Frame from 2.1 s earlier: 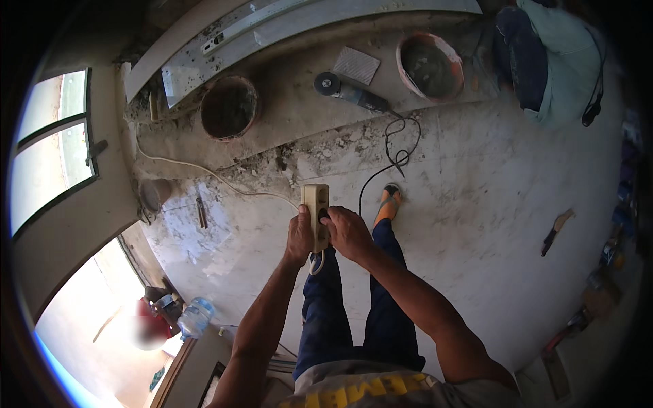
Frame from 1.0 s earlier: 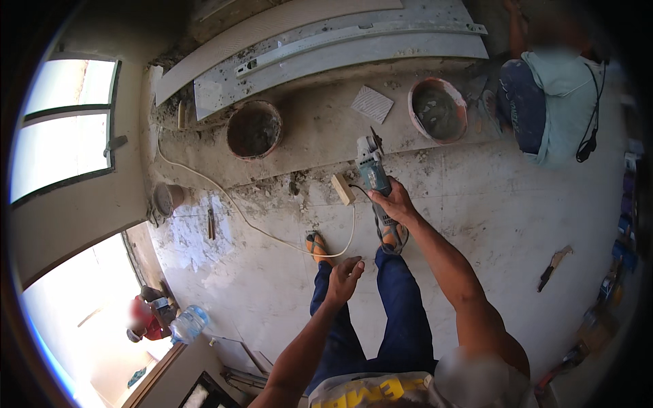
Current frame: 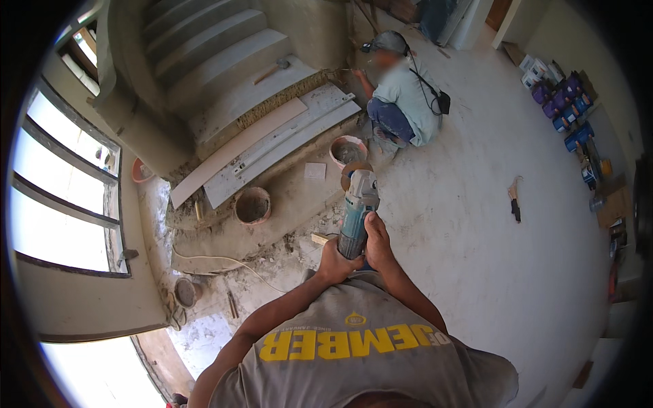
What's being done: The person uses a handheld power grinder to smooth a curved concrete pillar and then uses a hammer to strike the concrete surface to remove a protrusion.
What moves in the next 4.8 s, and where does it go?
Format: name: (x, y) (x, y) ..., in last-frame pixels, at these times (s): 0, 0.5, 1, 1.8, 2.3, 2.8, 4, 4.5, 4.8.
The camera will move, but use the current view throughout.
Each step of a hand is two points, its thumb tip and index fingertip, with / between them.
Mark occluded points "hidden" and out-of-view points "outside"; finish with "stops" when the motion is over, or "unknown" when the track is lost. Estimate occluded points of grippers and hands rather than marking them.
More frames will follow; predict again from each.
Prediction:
teal angle grinder with black cord: (356, 215) (364, 216) (376, 217) (387, 235) (371, 230) (369, 231) (351, 227) (349, 193) (350, 203)
left hand: (362, 258)/(354, 246) (371, 256)/(358, 242) (373, 253)/(363, 241) (376, 269)/(367, 252) (367, 264)/(358, 254) (365, 267)/(356, 257) (362, 256)/(352, 253) (369, 219)/(358, 218) (373, 226)/(360, 230)
right hand: (371, 213)/(353, 210) (382, 209)/(362, 209) (394, 212)/(372, 208) (383, 232)/(379, 232) (393, 224)/(371, 222) (389, 227)/(367, 226) (375, 208)/(353, 215) (360, 171)/(341, 186) (354, 181)/(340, 193)

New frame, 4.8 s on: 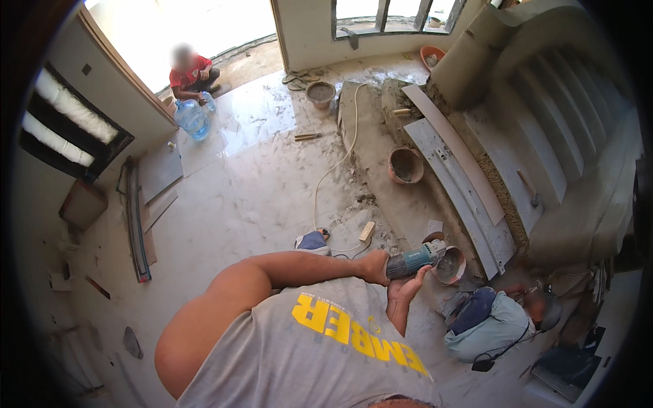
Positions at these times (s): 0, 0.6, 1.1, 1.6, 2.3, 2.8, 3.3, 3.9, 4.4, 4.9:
teal angle grinder with black cord: (414, 261) (401, 259) (375, 262) (366, 291) (385, 333) (397, 359) (425, 363) (478, 340) (485, 349) (493, 350)
left hand: (387, 281)/(384, 269) (373, 280)/(369, 267) (341, 280)/(342, 266) (331, 302)/(335, 288) (343, 339)/(352, 329) (353, 362)/(360, 356) (382, 366)/(388, 362) (446, 360)/(451, 346) (462, 369)/(465, 352) (470, 374)/(470, 366)
right hand: (433, 267)/(421, 253) (422, 266)/(407, 251) (393, 271)/(389, 254) (379, 307)/(377, 289) (387, 349)/(385, 323) (395, 374)/(395, 350) (429, 378)/(426, 357) (487, 350)/(482, 336) (494, 355)/(484, 345) (485, 364)/(479, 352)

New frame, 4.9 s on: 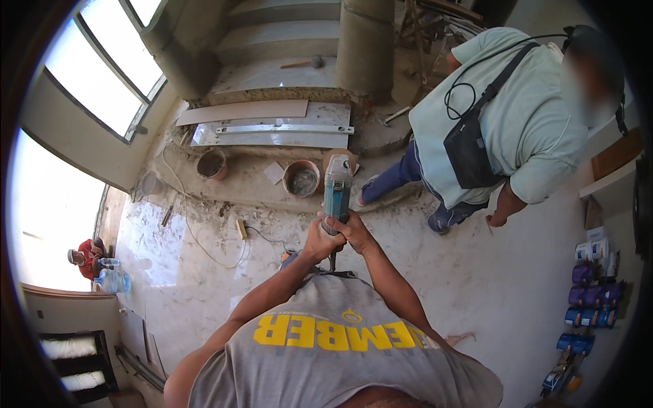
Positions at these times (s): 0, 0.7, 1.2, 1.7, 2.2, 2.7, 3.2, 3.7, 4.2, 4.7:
teal angle grinder with black cord: (337, 191) (364, 168) (398, 142) (488, 80) (488, 63) (382, 90) (341, 85) (351, 111) (356, 102) (355, 103)
left hand: (347, 235)/(342, 228) (358, 223)/(360, 222) (371, 215)/(364, 196) (407, 214)/(400, 209) (399, 217)/(398, 222) (409, 196)/(407, 197) (382, 189)/(384, 196) (355, 104)/(363, 106) (360, 99)/(365, 97) (358, 98)/(363, 96)
right hand: (333, 212)/(326, 208) (382, 178)/(379, 161) (418, 156)/(413, 141) (492, 99)/(488, 95) (489, 79)/(487, 74) (401, 92)/(390, 84) (362, 86)/(353, 79) (369, 105)/(356, 99) (376, 97)/(364, 93) (370, 101)/(363, 94)

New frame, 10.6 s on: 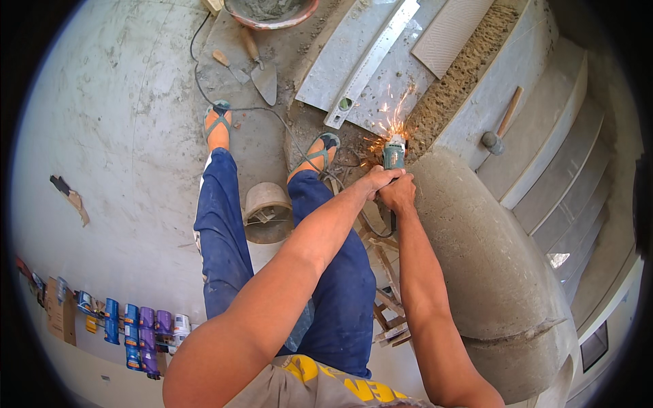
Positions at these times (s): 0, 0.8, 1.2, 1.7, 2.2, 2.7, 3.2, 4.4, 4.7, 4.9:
teal angle grinder with black cord: (394, 156) (393, 155) (390, 149) (297, 123) (289, 132) (252, 134) (212, 139) hidden (98, 52) (164, 26)
left hand: (404, 171)/(399, 178) (404, 170)/(400, 178) (398, 169)/(394, 172) (301, 138)/(311, 146) (251, 138)/(296, 142) (218, 133)/(261, 132) (224, 163)/(240, 157) (52, 134)/(74, 96) (125, 83)/(138, 61) (177, 58)/(183, 44)
right hand: (381, 184)/(403, 181) (382, 184)/(404, 180) (372, 179)/(398, 177) (301, 181)/(327, 159) (290, 194)/(308, 162) (262, 211)/(283, 164) (217, 213)/(247, 169) (272, 215)/(274, 216) (291, 198)/(295, 198) (313, 195)/(321, 192)

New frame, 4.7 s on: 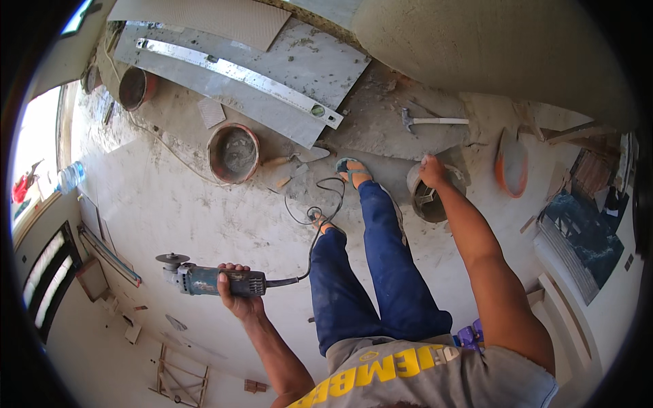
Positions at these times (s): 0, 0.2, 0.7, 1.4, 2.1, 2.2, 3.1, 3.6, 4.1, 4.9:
teal angle grinder with black cord: (207, 280) (220, 245) (248, 200) (248, 185) (249, 191) stops
claw hammer with pale handle: (434, 120) (434, 120) (428, 120) (403, 83) (390, 81) (401, 80) (400, 104) (373, 89) (390, 108) (408, 124)
left hand: (222, 275)/(222, 265) (237, 242)/(236, 233) (264, 200)/(260, 191) (263, 184)/(255, 172) (263, 189)/(255, 178) (263, 188)/(255, 177) (261, 190)/(252, 180) (262, 189)/(253, 179) (263, 187)/(254, 176) (266, 194)/(255, 181)
right hand: (421, 166)/(425, 162) (432, 143)/(434, 131) (440, 126)/(440, 116) (409, 95)/(415, 95) (399, 90)/(406, 88) (400, 89)/(406, 87) (393, 108)/(397, 98) (381, 102)/(391, 105) (397, 121)/(402, 117) (407, 124)/(408, 117)

